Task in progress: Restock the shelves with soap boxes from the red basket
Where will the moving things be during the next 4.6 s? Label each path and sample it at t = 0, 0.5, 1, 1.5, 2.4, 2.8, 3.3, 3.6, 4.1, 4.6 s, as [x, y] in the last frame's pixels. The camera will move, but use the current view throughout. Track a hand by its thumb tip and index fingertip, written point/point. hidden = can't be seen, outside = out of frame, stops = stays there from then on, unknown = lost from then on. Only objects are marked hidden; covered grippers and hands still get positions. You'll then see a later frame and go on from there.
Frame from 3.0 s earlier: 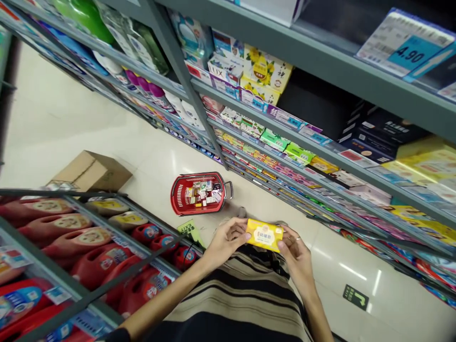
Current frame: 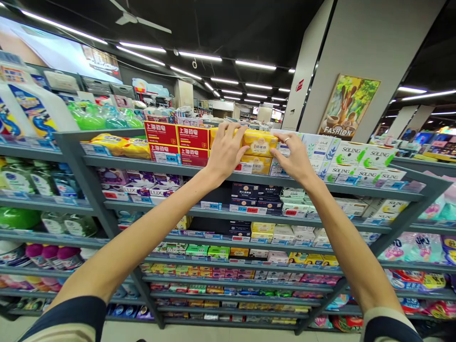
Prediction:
left hand: [247, 146]/[249, 129] [247, 148]/[248, 131] [246, 148]/[249, 132] [221, 119]/[230, 117] [236, 167]/[237, 161] [222, 163]/[226, 159] [231, 163]/[234, 161] [232, 161]/[233, 163] [234, 148]/[238, 129] [230, 149]/[237, 133]
right hand: [273, 150]/[271, 135] [267, 153]/[270, 134] [267, 153]/[268, 133] [267, 154]/[269, 132] [262, 167]/[260, 161] [246, 167]/[244, 162] [248, 164]/[249, 164] [248, 164]/[249, 164] [255, 149]/[254, 130] [255, 151]/[254, 131]

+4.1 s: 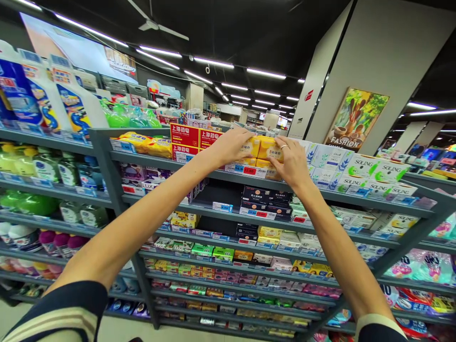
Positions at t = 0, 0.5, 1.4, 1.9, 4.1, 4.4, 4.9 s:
left hand: [250, 153]/[256, 136] [246, 154]/[254, 139] [251, 143]/[256, 137] [250, 142]/[256, 138] outside outside outside

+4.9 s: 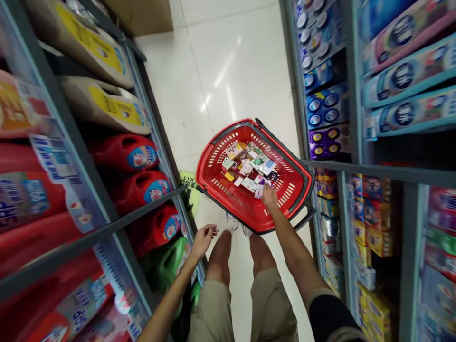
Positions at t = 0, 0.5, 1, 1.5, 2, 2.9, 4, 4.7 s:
white soap box with blue leaf print: [261, 191] [259, 216] hidden hidden hidden hidden hidden hidden
left hand: [215, 226]/[216, 227] [223, 240]/[224, 236] unknown
right hand: [257, 193]/[260, 186] [262, 218]/[263, 207] unknown

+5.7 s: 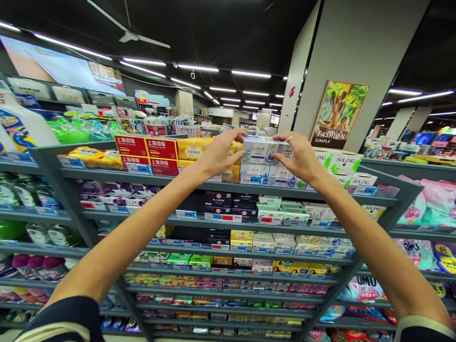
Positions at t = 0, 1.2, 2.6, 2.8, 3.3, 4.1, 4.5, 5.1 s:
left hand: [244, 152]/[248, 138] [242, 154]/[247, 138] [244, 153]/[251, 139] [246, 158]/[252, 140] [245, 161]/[252, 141] [241, 178]/[240, 175] [242, 175]/[241, 177] [255, 160]/[263, 138]
right hand: [272, 155]/[271, 140] [272, 155]/[271, 141] [268, 158]/[266, 142] [267, 161]/[264, 142] [265, 164]/[263, 141] [263, 181]/[262, 177] [263, 177]/[262, 179] [280, 156]/[280, 136]

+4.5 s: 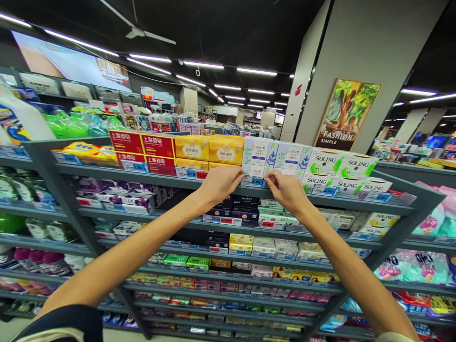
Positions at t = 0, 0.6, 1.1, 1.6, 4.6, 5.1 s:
left hand: [243, 176]/[242, 178] [258, 161]/[267, 137] [258, 162]/[267, 141] [257, 163]/[267, 141] outside outside
right hand: [266, 179]/[265, 181] [286, 156]/[286, 135] [282, 161]/[282, 142] [284, 160]/[283, 144] outside unknown

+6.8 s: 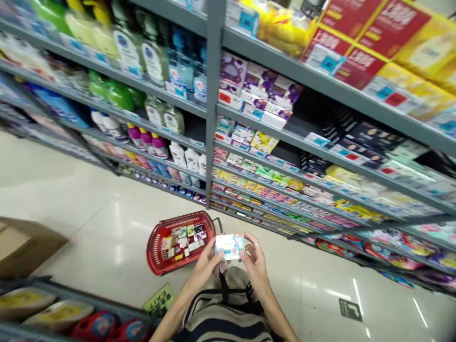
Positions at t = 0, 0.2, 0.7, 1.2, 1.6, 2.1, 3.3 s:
white and blue LUX soap box: [229, 247] [250, 261] [322, 278] [277, 241] [252, 197] [244, 203] [239, 133]
left hand: [224, 250]/[226, 235] [241, 263]/[241, 238] [313, 290]/[285, 243] [267, 247]/[256, 218] [239, 208]/[241, 188] [232, 212]/[227, 193] [229, 139]/[233, 134]
right hand: [242, 251]/[245, 235] [260, 269]/[260, 246] [336, 287]/[315, 254] [285, 249]/[281, 228] [262, 218]/[268, 203] [254, 214]/[256, 201] [248, 145]/[250, 133]

